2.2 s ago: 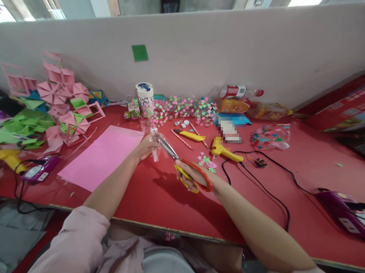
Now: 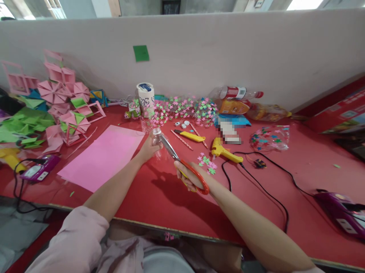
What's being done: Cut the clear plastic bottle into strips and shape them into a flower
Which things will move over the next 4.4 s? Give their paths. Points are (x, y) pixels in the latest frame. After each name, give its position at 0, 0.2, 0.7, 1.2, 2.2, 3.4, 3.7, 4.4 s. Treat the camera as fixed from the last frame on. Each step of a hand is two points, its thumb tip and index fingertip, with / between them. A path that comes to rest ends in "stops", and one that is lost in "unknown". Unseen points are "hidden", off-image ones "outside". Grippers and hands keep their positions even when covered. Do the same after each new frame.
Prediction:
clear plastic bottle top: (157, 143) (157, 143) (159, 141) (154, 137) (149, 134) (149, 136) stops
left hand: (165, 146)/(160, 135) (166, 145)/(160, 135) (164, 145)/(162, 134) (149, 131)/(152, 128) (150, 133)/(150, 126) (149, 134)/(147, 129) (151, 134)/(148, 129) (153, 136)/(149, 128)

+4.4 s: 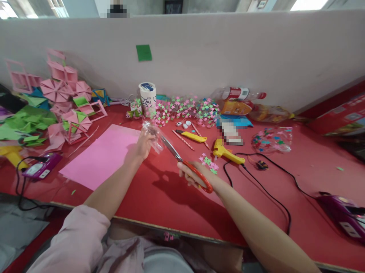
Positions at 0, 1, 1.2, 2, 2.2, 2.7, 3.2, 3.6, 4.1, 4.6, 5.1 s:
clear plastic bottle top: (153, 136) (158, 140) (158, 140) (159, 141) (159, 140) (160, 142) (159, 141) (158, 139) (155, 136) (148, 133) (151, 134)
left hand: (155, 136)/(151, 128) (158, 140)/(156, 130) (158, 140)/(157, 130) (160, 142)/(159, 132) (162, 144)/(161, 133) (163, 146)/(162, 134) (163, 143)/(160, 132) (161, 143)/(159, 131) (155, 136)/(156, 126) (146, 130)/(148, 124) (150, 129)/(151, 127)

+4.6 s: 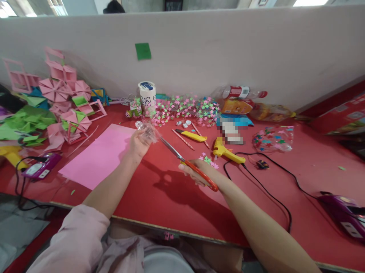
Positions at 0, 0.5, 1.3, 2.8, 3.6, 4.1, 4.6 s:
clear plastic bottle top: (148, 133) (151, 134) (150, 134) (152, 135) (154, 137) (157, 140) (158, 140)
left hand: (146, 129)/(147, 124) (150, 128)/(151, 126) (154, 131)/(151, 128) (156, 133)/(152, 126) (159, 137)/(154, 128) (162, 140)/(157, 131) (164, 142)/(159, 131)

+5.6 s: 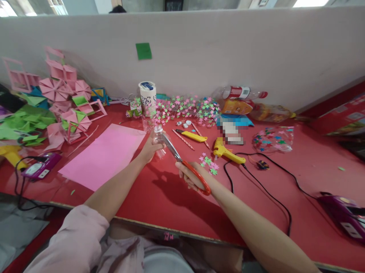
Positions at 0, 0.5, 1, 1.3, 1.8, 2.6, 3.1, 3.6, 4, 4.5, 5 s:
clear plastic bottle top: (159, 141) (159, 141) (161, 139) (158, 138) (151, 134) (153, 134) stops
left hand: (165, 145)/(161, 132) (166, 145)/(162, 132) (167, 145)/(160, 130) (163, 139)/(156, 130) (148, 128)/(149, 126) (156, 132)/(153, 125) (154, 131)/(151, 130) (156, 130)/(152, 129) (156, 130)/(151, 129) (159, 133)/(153, 128) (159, 133)/(152, 127)

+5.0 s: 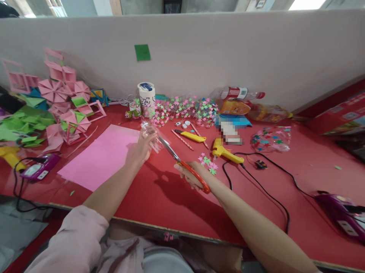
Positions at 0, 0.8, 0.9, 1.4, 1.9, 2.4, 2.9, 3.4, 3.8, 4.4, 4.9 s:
clear plastic bottle top: (152, 136) (154, 138) (155, 139) (156, 141) (158, 141) (158, 140) (159, 141) (160, 142) (159, 141) (146, 134) (152, 135)
left hand: (158, 133)/(151, 128) (160, 137)/(154, 129) (161, 138)/(155, 130) (163, 140)/(158, 131) (164, 144)/(160, 130) (163, 142)/(159, 130) (165, 144)/(160, 128) (167, 146)/(161, 132) (166, 144)/(160, 133) (143, 124)/(145, 128) (155, 131)/(153, 129)

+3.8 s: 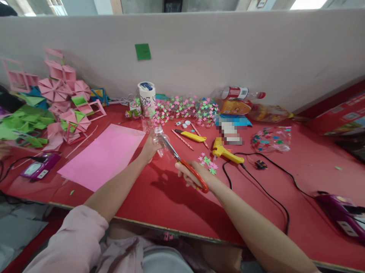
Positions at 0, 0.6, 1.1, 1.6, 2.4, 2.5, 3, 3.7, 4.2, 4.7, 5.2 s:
clear plastic bottle top: (159, 140) (146, 134) (152, 134) (150, 136) (151, 136) (151, 136) (152, 137) (154, 138) (155, 138) (157, 141) (158, 142)
left hand: (166, 143)/(160, 132) (143, 124)/(145, 128) (155, 131)/(153, 128) (152, 130)/(150, 130) (154, 132)/(151, 129) (154, 132)/(150, 129) (158, 134)/(152, 128) (162, 138)/(154, 129) (162, 138)/(155, 129) (163, 140)/(158, 132) (164, 143)/(160, 133)

